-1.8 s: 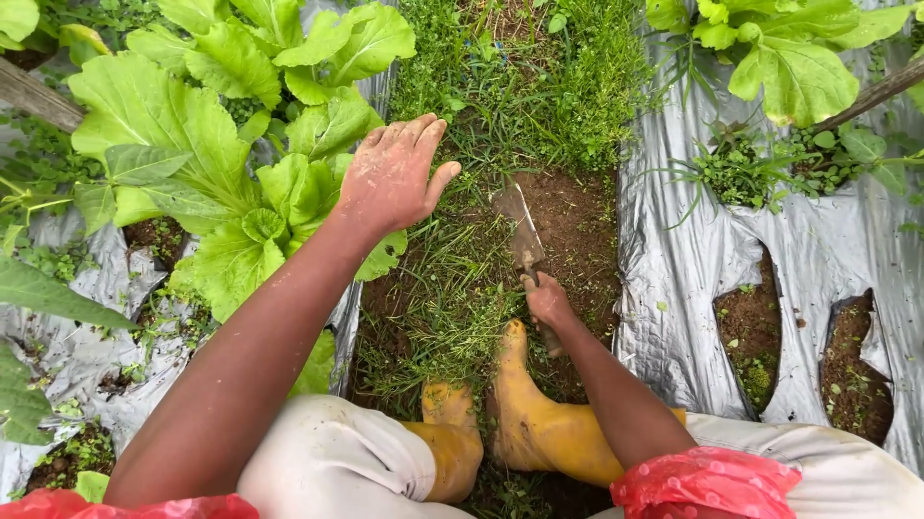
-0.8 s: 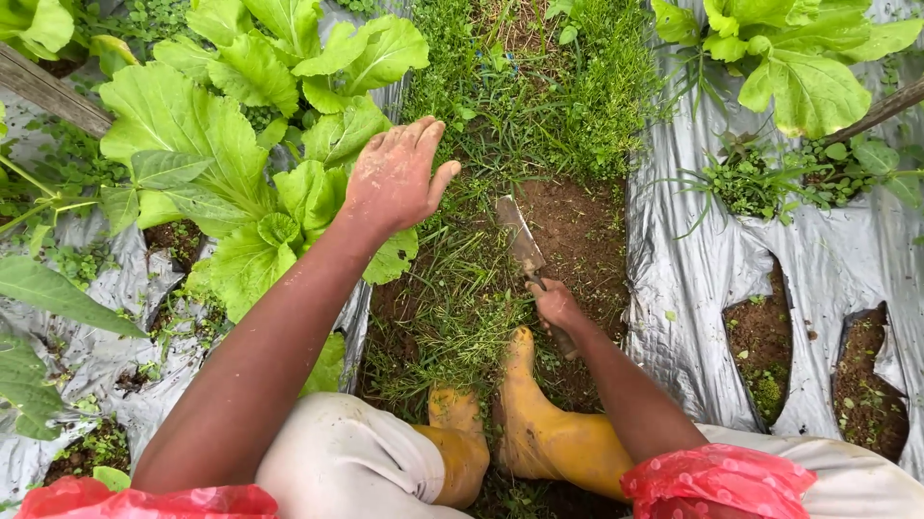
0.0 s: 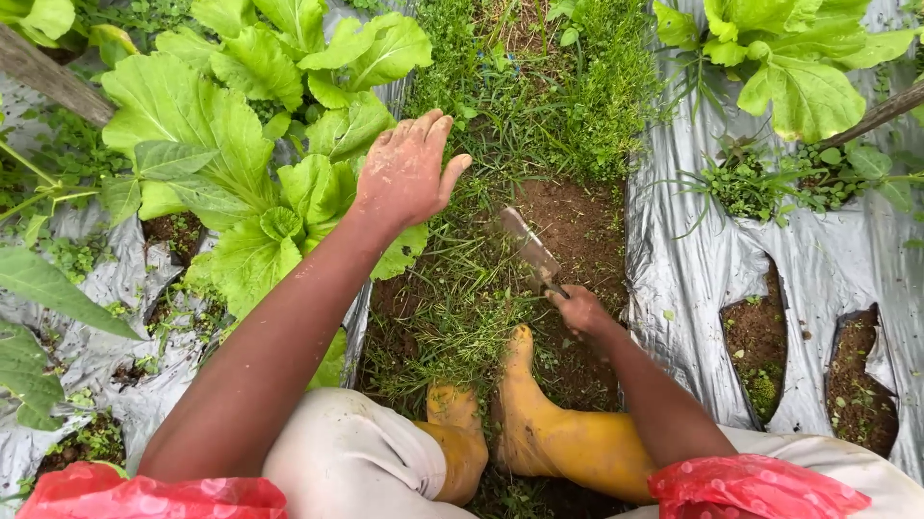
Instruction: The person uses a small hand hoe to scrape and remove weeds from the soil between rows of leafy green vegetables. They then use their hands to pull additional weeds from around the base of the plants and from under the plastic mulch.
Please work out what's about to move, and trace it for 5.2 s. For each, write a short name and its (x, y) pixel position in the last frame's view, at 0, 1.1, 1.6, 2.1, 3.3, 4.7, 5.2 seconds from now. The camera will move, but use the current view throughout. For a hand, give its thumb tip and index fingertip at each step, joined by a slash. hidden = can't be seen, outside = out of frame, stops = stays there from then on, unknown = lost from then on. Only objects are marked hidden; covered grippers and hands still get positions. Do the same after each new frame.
flat-bladed hand hoe with wooden handle: (541, 262) (531, 321) (567, 283) (532, 255) (536, 290) (552, 288) (553, 261)
left hand: (463, 154)/(444, 120) (483, 135)/(456, 92) (475, 153)/(452, 110) (471, 160)/(456, 125) (458, 161)/(448, 129) (448, 163)/(440, 132) (453, 168)/(442, 134)
right hand: (553, 295)/(551, 305) (547, 344)/(546, 339) (630, 315)/(620, 291) (544, 293)/(550, 283) (550, 315)/(555, 324) (562, 317)/(561, 326) (556, 283)/(555, 298)

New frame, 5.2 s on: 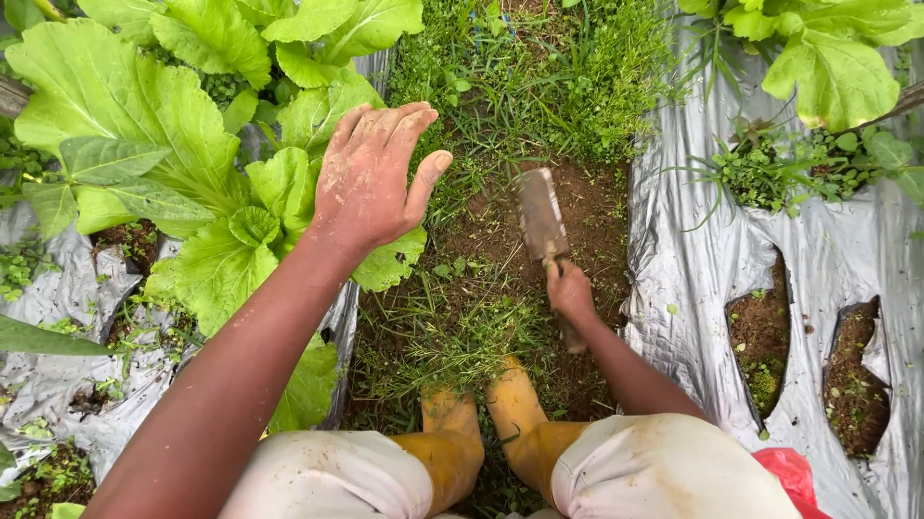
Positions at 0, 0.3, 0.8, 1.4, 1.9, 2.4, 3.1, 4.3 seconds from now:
flat-bladed hand hoe with wooden handle: (547, 242) (537, 242) (533, 246) (633, 92) (531, 244) (519, 209) (511, 192) (507, 206)
left hand: (447, 157)/(433, 114) (441, 155)/(428, 113) (438, 152)/(423, 112) (416, 149)/(401, 111) (490, 140)/(473, 106) (504, 99)/(487, 76) (487, 77)/(476, 59) (477, 84)/(467, 77)
right hand: (550, 266)/(549, 281) (541, 270)/(546, 275) (550, 274)/(553, 285) (663, 141)/(680, 145) (532, 264)/(524, 276) (517, 230)/(510, 243) (512, 212)/(506, 224) (508, 232)/(510, 237)

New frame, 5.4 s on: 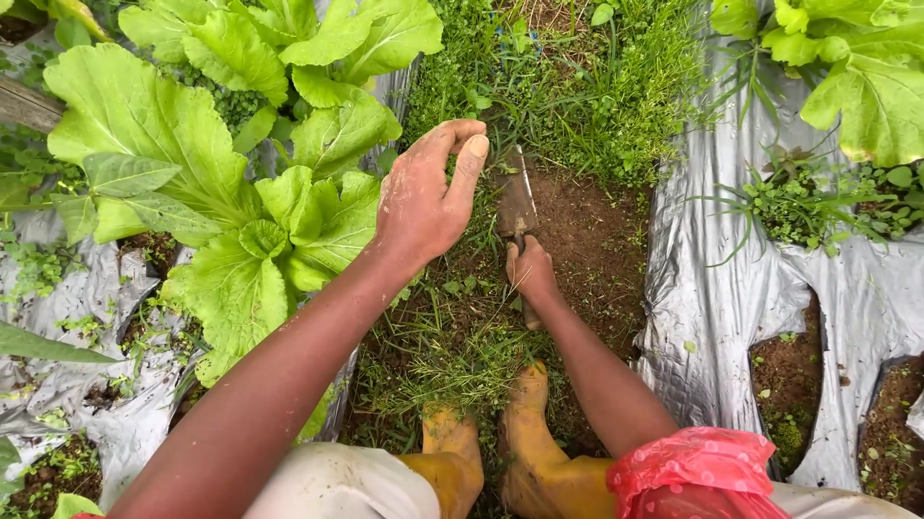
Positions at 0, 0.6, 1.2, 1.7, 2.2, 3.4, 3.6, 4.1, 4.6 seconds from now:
flat-bladed hand hoe with wooden handle: (520, 222) (512, 236) (510, 247) (518, 244) (495, 287) (534, 258) (538, 260) (519, 256) (509, 241)
left hand: (482, 141)/(482, 128) (485, 129)/(481, 111) (488, 137)/(475, 115) (498, 151)/(483, 124) (502, 157)/(490, 123) (483, 155)/(476, 121) (487, 153)/(480, 117) (496, 154)/(486, 121) (488, 149)/(480, 118)
right hand: (510, 251)/(514, 255) (506, 272)/(510, 278) (513, 280)/(519, 281) (527, 279)/(533, 277) (522, 314)/(525, 312) (547, 300)/(547, 303) (548, 301)/(550, 301) (526, 293)/(532, 294) (516, 284)/(525, 283)

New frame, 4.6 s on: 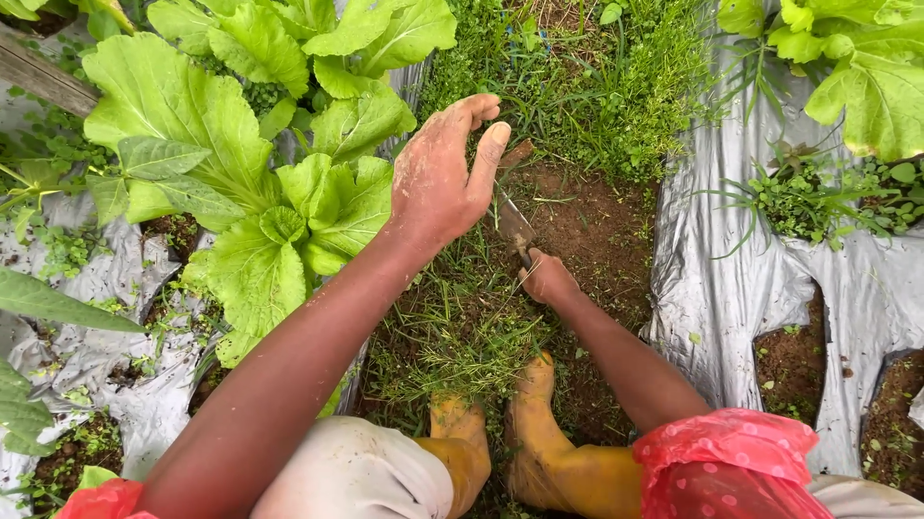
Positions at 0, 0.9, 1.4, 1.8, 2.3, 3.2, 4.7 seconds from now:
flat-bladed hand hoe with wooden handle: (517, 234) (527, 244) (516, 245) (509, 266) (513, 301) (585, 283) (695, 263)
left hand: (503, 130)/(496, 100) (510, 134)/(502, 103) (518, 138)/(514, 109) (508, 135)/(506, 106) (512, 128)/(506, 98) (525, 183)/(503, 122) (610, 170)/(597, 181)
right hand: (523, 276)/(532, 275) (534, 282)/(543, 278) (530, 281)/(531, 270) (526, 301)/(526, 294) (552, 328)/(539, 320) (633, 325)/(649, 330) (711, 352)/(709, 334)

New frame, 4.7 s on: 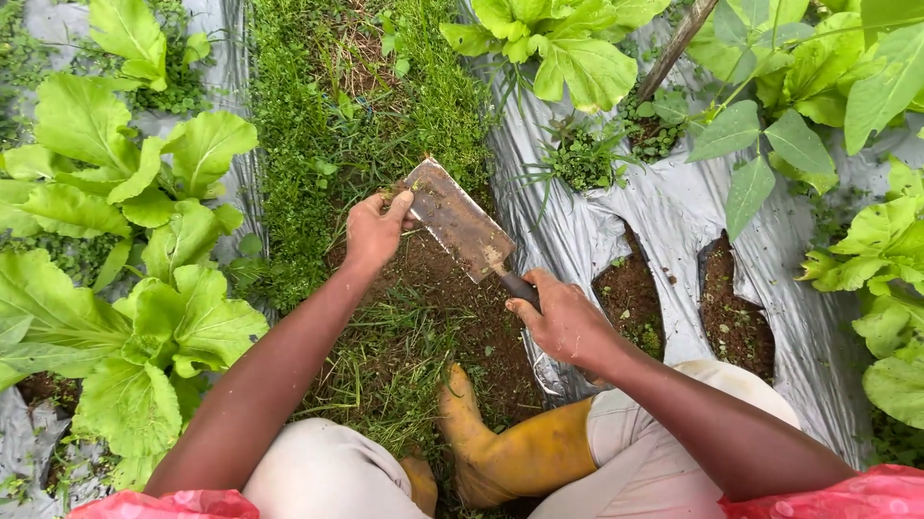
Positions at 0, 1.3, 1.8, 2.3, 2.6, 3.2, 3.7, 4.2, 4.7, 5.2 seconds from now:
flat-bladed hand hoe with wooden handle: (481, 247) (442, 268) (441, 269) (436, 270) (433, 273) (436, 272) (442, 272) (427, 277) (423, 279) (446, 270)
left hand: (405, 198)/(403, 209) (401, 252)/(391, 250) (414, 266)/(404, 262) (413, 274)/(401, 279) (409, 277)/(398, 286) (400, 274)/(396, 279) (395, 256)/(361, 245) (403, 265)/(383, 255) (392, 258)/(371, 242) (365, 251)/(364, 244)
right hand: (515, 312)/(521, 297) (461, 333)/(458, 321) (458, 334)/(458, 322) (455, 343)/(453, 329) (451, 346)/(449, 332) (455, 343)/(453, 329) (455, 341)/(454, 329) (447, 351)/(445, 337) (443, 351)/(440, 341) (455, 332)/(451, 322)

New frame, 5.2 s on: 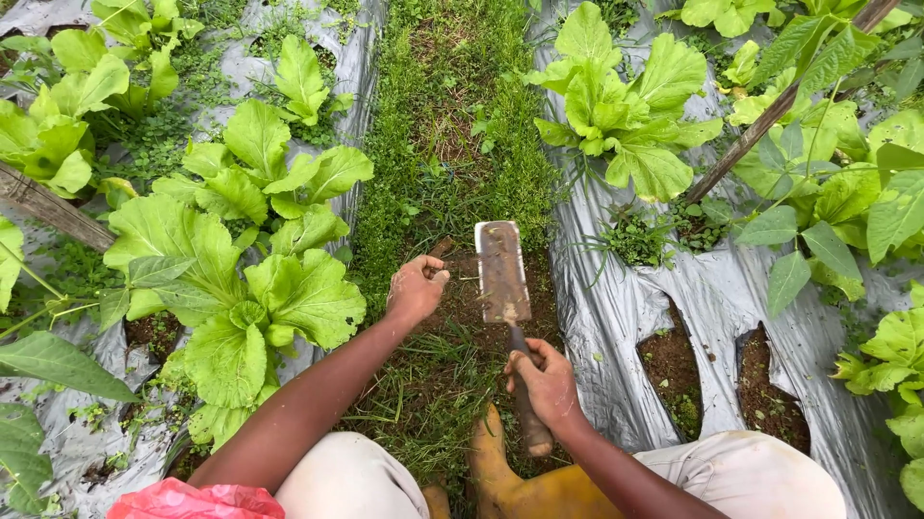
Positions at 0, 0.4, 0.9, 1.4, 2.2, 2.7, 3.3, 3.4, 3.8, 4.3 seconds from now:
flat-bladed hand hoe with wooden handle: (508, 307) (517, 332) (449, 346) (431, 364) stops
left hand: (445, 276)/(444, 270) (456, 275)/(449, 286) (446, 305)/(435, 311) (443, 308)/(437, 309) (461, 309)/(443, 319) (457, 314)/(453, 309) (440, 334)/(426, 318) (431, 333)/(417, 315) (465, 328)/(444, 308) (497, 329)/(484, 312)
right hand: (515, 357)/(511, 349) (509, 359)/(511, 354) (444, 384)/(441, 377) (427, 426)/(424, 416) (825, 486)/(817, 456) (791, 425)/(789, 410) (721, 345)/(712, 347) (702, 326)/(692, 323) (656, 281)/(666, 275) (656, 270)/(651, 268)

